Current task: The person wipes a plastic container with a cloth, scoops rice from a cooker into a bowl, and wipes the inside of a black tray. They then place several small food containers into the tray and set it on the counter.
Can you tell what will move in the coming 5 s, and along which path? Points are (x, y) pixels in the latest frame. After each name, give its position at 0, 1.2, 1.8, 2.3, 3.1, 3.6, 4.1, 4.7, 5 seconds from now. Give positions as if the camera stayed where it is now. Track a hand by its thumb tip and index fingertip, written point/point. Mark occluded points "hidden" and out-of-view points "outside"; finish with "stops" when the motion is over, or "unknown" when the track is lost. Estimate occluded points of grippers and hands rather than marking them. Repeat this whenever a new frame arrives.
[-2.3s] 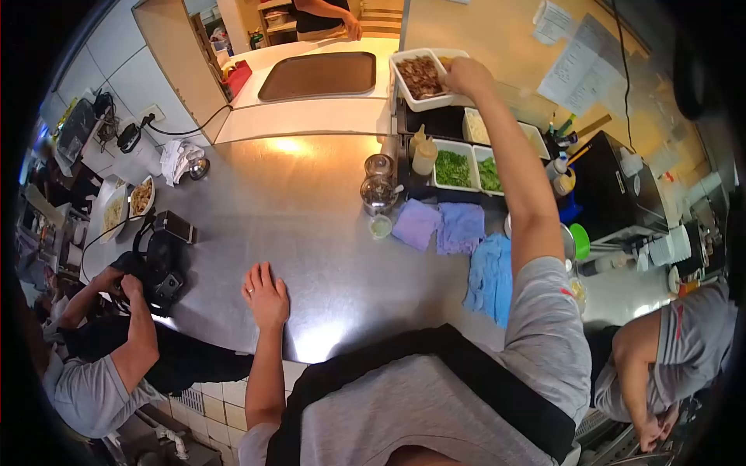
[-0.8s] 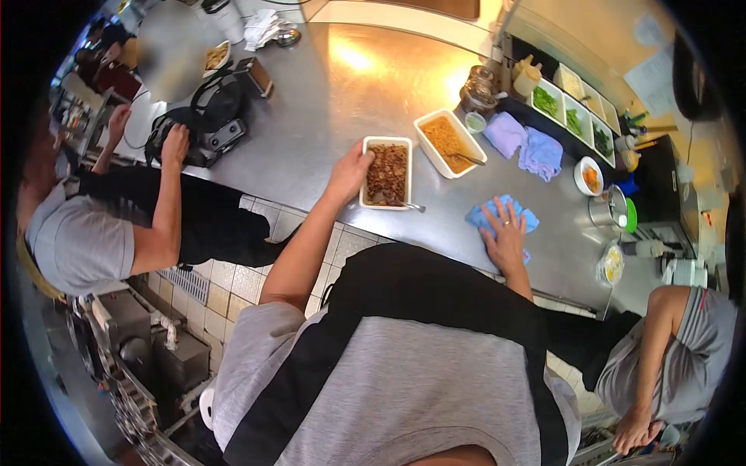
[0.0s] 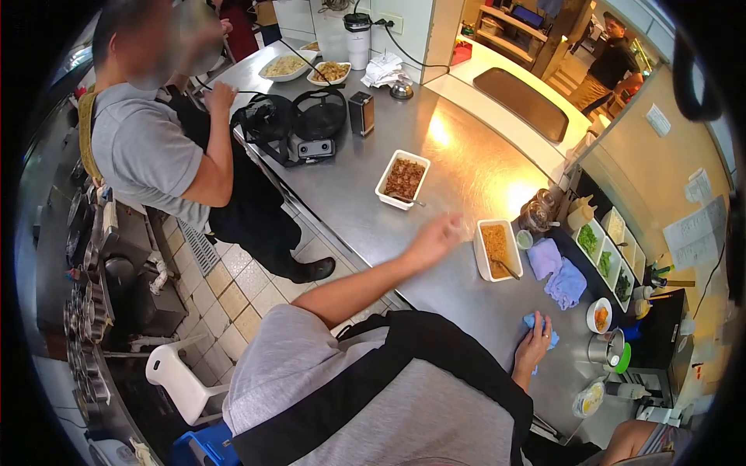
white container of brown fried pieces: (402, 179) (402, 179) (402, 179) (402, 179) (402, 179) (402, 179) (402, 179) (407, 188) (422, 252)
white container of orange minced food: (497, 249) (493, 282) (479, 274) (480, 272) (489, 254) (494, 250) (498, 228) stops
blue cloth: (540, 330) (520, 282) (507, 341) (507, 308) (520, 260) (513, 310) (481, 302) (475, 265) (470, 248)
left hand: (460, 237)/(457, 217) (487, 265)/(495, 259) (465, 252)/(466, 225) (456, 253)/(462, 241) (462, 237)/(468, 219) (465, 249)/(463, 228) (462, 238)/(456, 223) (391, 197)/(388, 190) (395, 234)/(396, 228)
right hand: (533, 330)/(539, 314) (521, 285)/(520, 276) (514, 329)/(513, 320) (518, 295)/(518, 289) (520, 263)/(519, 253) (514, 299)/(514, 291) (481, 290)/(482, 280) (478, 259)/(477, 251) (472, 247)/(472, 239)

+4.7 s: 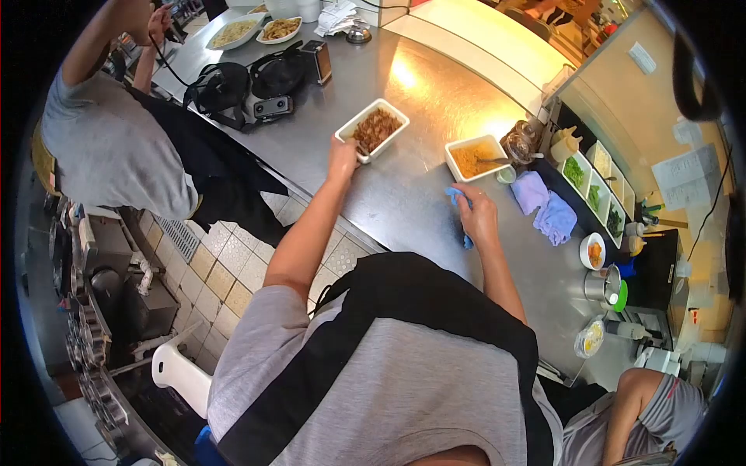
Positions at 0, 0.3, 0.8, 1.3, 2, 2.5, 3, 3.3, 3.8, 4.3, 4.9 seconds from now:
white container of brown fried pieces: (373, 129) (397, 194) (412, 205) (401, 175) (348, 107) (347, 94) (347, 94) (347, 94) (347, 94) (347, 94) (342, 89)
white container of orange minced food: (477, 157) (477, 157) (477, 157) (477, 157) (477, 155) (419, 147) (423, 155) (399, 120) (387, 100) stops
blue cloth: (457, 203) (448, 183) (438, 187) (442, 202) (490, 176) (469, 219) (512, 242) (517, 239) stops
left hand: (357, 140)/(353, 134) (366, 179)/(367, 173) (382, 190)/(383, 181) (369, 176)/(376, 172) (325, 126)/(322, 122) (407, 159)/(388, 144) (403, 158)/(404, 147) (384, 124)/(381, 126) (431, 156)/(426, 139) (416, 139)/(410, 124) (337, 121)/(325, 110)
right hand: (460, 196)/(457, 187) (452, 184)/(450, 174) (440, 188)/(444, 184) (436, 198)/(440, 187) (490, 178)/(496, 161) (470, 220)/(469, 209) (516, 248)/(519, 237) (517, 243)/(524, 235) stops

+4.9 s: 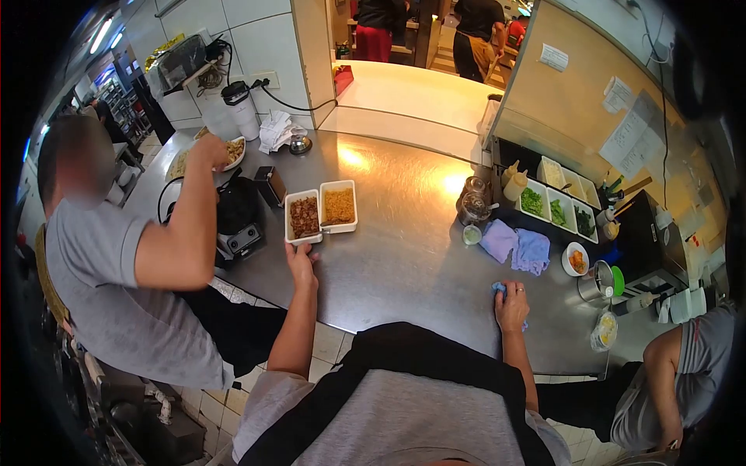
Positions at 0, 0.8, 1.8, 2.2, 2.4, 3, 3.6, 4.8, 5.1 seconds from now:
white container of brown fried pieces: (303, 217) (303, 198) (308, 205) stops
white container of white chopped garlic: (552, 174) (552, 174) (552, 174) (552, 174) (552, 174) (557, 169) (514, 281) (480, 307) (479, 298)
blue cloth: (499, 288) (499, 288) (495, 294) (563, 319) (565, 322) (564, 324) (559, 329) (531, 344) (517, 301)
left hand: (307, 244)/(293, 234) (328, 212)/(317, 210) (384, 186)/(372, 184) (557, 202)/(552, 198) (553, 185)/(549, 181) (550, 173)/(547, 172) (507, 265)/(505, 261) (469, 297)/(474, 291) (466, 294)/(468, 287)
right hand: (503, 292)/(506, 285) (501, 292)/(505, 285) (495, 297)/(499, 290) (562, 325)/(566, 319) (567, 328)/(570, 321) (564, 329)/(567, 321) (562, 326)/(563, 319) (531, 339)/(522, 334) (518, 300)/(515, 290)

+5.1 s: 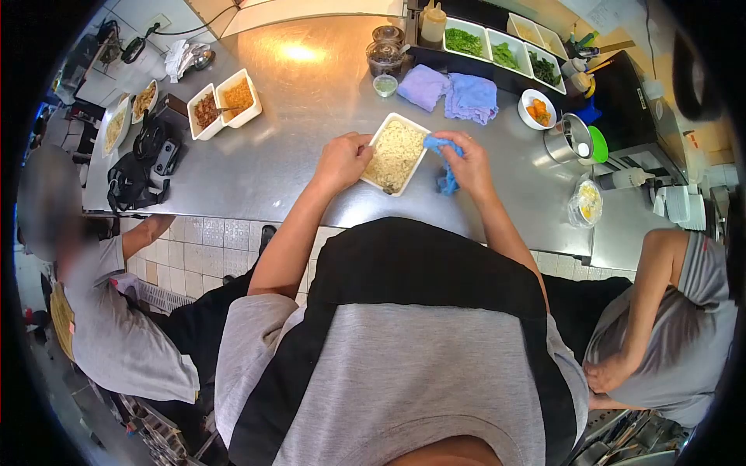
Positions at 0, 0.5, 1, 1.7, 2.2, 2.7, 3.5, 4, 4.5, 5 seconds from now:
white container of white chopped garlic: (394, 154) (310, 104) (282, 87) stops
white container of yellow shredded ginger: (525, 29) (525, 29) (525, 29) (530, 18) (471, 89) (398, 173) (406, 171) (298, 165) (328, 117) (329, 91)
blue cloth: (443, 151) (510, 171) (538, 189) (538, 189) (534, 197) (409, 145) (424, 221) (520, 200) (522, 194) (553, 205)
left hand: (369, 150)/(374, 142) (285, 107)/(284, 104) (518, 36)/(514, 30) (518, 18)/(512, 18) (443, 71)/(431, 72) (376, 155)/(374, 152) (374, 176)/(380, 159) (272, 183)/(272, 169) (304, 134)/(299, 123) (506, 89)/(506, 87)
right hand: (444, 151)/(437, 138) (514, 171)/(512, 161) (544, 196)/(545, 186) (542, 197)/(544, 184) (540, 192)/(540, 181) (421, 142)/(411, 137) (435, 222)/(421, 209) (529, 193)/(531, 180) (529, 191)/(531, 180) (557, 201)/(556, 194)

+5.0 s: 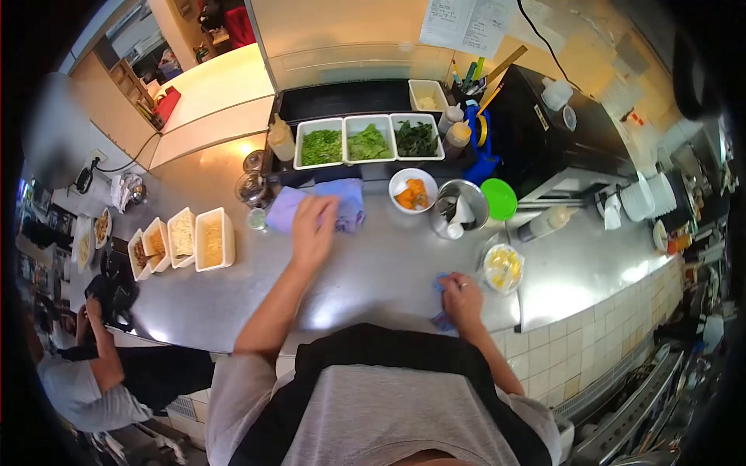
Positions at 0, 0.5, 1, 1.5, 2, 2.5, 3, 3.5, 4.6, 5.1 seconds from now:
white container of pale minced paste: (427, 97) (428, 97) (370, 138) (330, 280) (243, 304) (199, 298) stops
blue cloth: (443, 296) (441, 280) (438, 284) (363, 279) (411, 292) (431, 257) (434, 253) (431, 253) (428, 289) (474, 437)
long black tray with clear lid: (361, 100) (361, 100) (361, 100) (361, 100) (361, 100) (361, 100) (360, 98) (349, 86) (111, 186) (507, 394)
left hand: (332, 207)/(334, 203) (418, 103)/(412, 104) (336, 154)/(337, 147) (304, 298)/(306, 288) (219, 319)/(219, 312) (175, 236)/(173, 225) (282, 108)/(281, 113) (270, 63)/(273, 65) unknown
right hand: (448, 289)/(445, 283) (448, 287)/(443, 278) (449, 290)/(443, 280) (367, 280)/(357, 270) (416, 284)/(408, 275) (429, 279)/(427, 259) (429, 276)/(430, 257) (427, 276)/(428, 256) (436, 300)/(434, 285) (482, 435)/(482, 418)

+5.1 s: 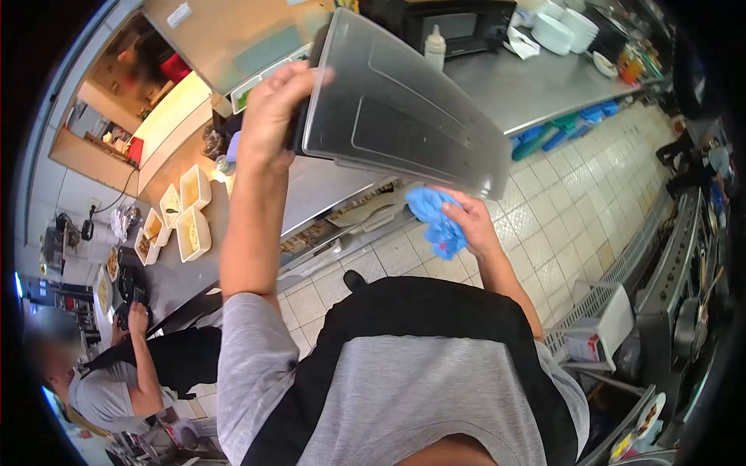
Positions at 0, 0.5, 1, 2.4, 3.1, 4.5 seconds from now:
blue cloth: (437, 219) (527, 227) (401, 279) hidden (289, 289) hidden
long black tray with clear lid: (399, 116) (430, 212) (338, 251) (235, 319) (234, 326) (236, 309)
left hand: (320, 70)/(318, 71) (407, 174)/(389, 173) (297, 234)/(280, 246) (207, 337)/(204, 333) (209, 336)/(204, 333) (227, 338)/(222, 336)
right hand: (441, 208)/(431, 192) (545, 218)/(544, 190) (424, 283)/(405, 278) (270, 343)/(260, 343) (301, 292)/(284, 288) (245, 328)/(240, 327)

